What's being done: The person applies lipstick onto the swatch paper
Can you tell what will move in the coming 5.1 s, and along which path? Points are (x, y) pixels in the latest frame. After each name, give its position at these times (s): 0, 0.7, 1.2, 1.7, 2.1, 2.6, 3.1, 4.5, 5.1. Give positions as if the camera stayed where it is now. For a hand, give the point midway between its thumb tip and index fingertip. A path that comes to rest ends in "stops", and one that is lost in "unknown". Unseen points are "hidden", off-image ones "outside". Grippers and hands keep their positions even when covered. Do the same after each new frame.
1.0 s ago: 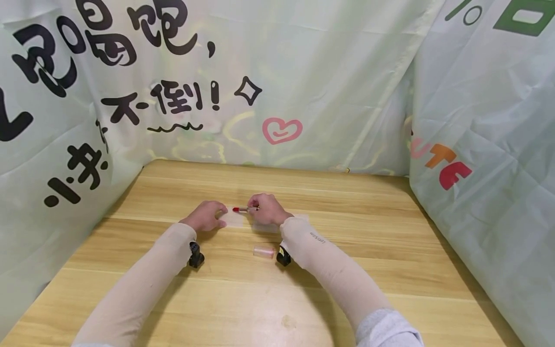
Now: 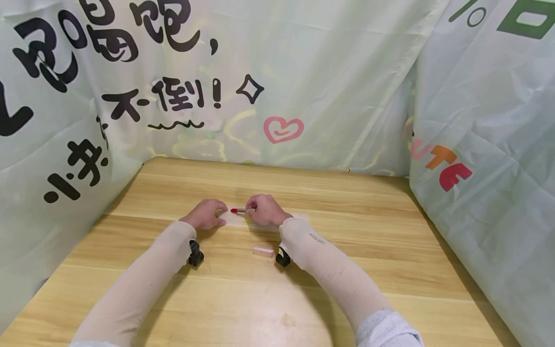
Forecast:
red lipstick in metallic tube: (244, 211) (242, 213) (242, 215) (241, 217) (240, 219) (240, 220) (240, 219) (248, 209) (257, 208)
right hand: (250, 212) (249, 215) (248, 217) (248, 219) (247, 220) (247, 221) (247, 220) (258, 209) (268, 207)

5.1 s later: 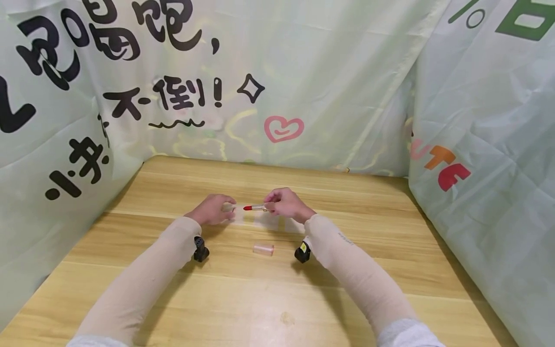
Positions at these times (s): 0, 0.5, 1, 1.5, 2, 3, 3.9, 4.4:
red lipstick in metallic tube: (258, 207) (268, 207) (277, 209) (282, 210) stops
left hand: (239, 210) (249, 212) (257, 213) (264, 217) stops
right hand: (269, 206) (279, 206) (288, 207) stops

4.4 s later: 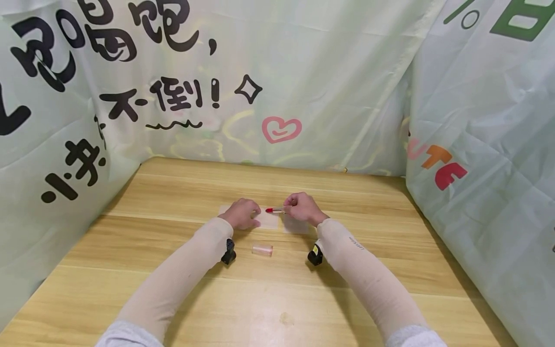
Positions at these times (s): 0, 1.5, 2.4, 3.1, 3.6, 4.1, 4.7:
red lipstick in metallic tube: (280, 210) (279, 214) (279, 218) (278, 220) (279, 221) (281, 218) (293, 214)
right hand: (288, 209) (289, 213) (289, 216) (288, 218) (289, 218) (292, 216) (303, 212)

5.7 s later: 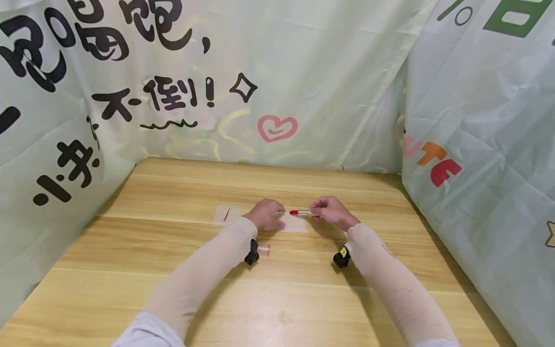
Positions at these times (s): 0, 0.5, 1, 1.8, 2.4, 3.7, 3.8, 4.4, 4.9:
red lipstick in metallic tube: (304, 212) (304, 212) (303, 212) (302, 214) (303, 215) (304, 220) (304, 220) (305, 223) (305, 225)
right hand: (315, 211) (314, 210) (313, 210) (313, 211) (314, 213) (316, 218) (316, 218) stops

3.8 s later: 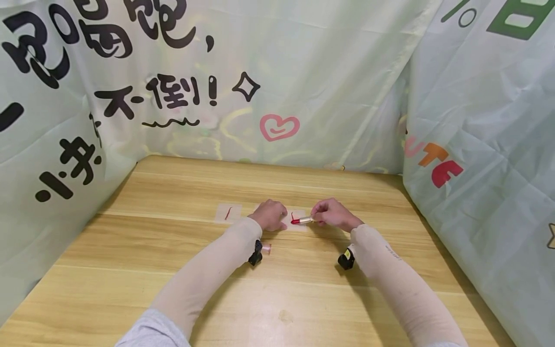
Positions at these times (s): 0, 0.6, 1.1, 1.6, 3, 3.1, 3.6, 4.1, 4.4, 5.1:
red lipstick in metallic tube: (305, 220) (306, 223) (307, 225) (306, 224) (310, 213) (309, 212) (300, 209) (291, 206) (286, 207) (282, 205)
right hand: (317, 218) (318, 221) (318, 222) (318, 221) (322, 212) (322, 212) (311, 210) (301, 207) (296, 208) (292, 207)

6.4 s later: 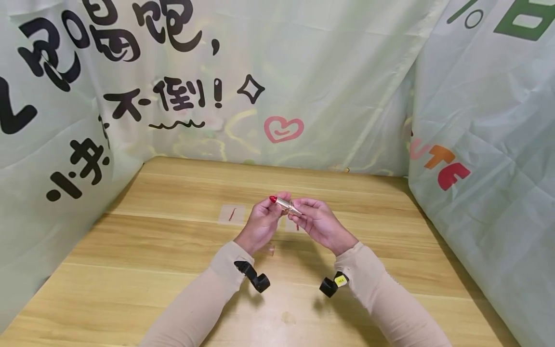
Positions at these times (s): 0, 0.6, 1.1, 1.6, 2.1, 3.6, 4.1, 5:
red lipstick in metallic tube: (288, 206) (288, 206) (288, 207) (289, 206) (300, 210) (303, 230) (303, 229) (302, 224)
clear pink lipstick cap: (269, 251) (269, 251) (269, 251) (269, 251) (269, 251) (266, 252) (266, 252) (267, 234)
left hand: (287, 201) (287, 203) (284, 204) (286, 202) (286, 212) (274, 256) (273, 253) (274, 238)
right hand: (298, 205) (298, 207) (296, 210) (298, 209) (309, 211) (311, 231) (311, 231) (311, 224)

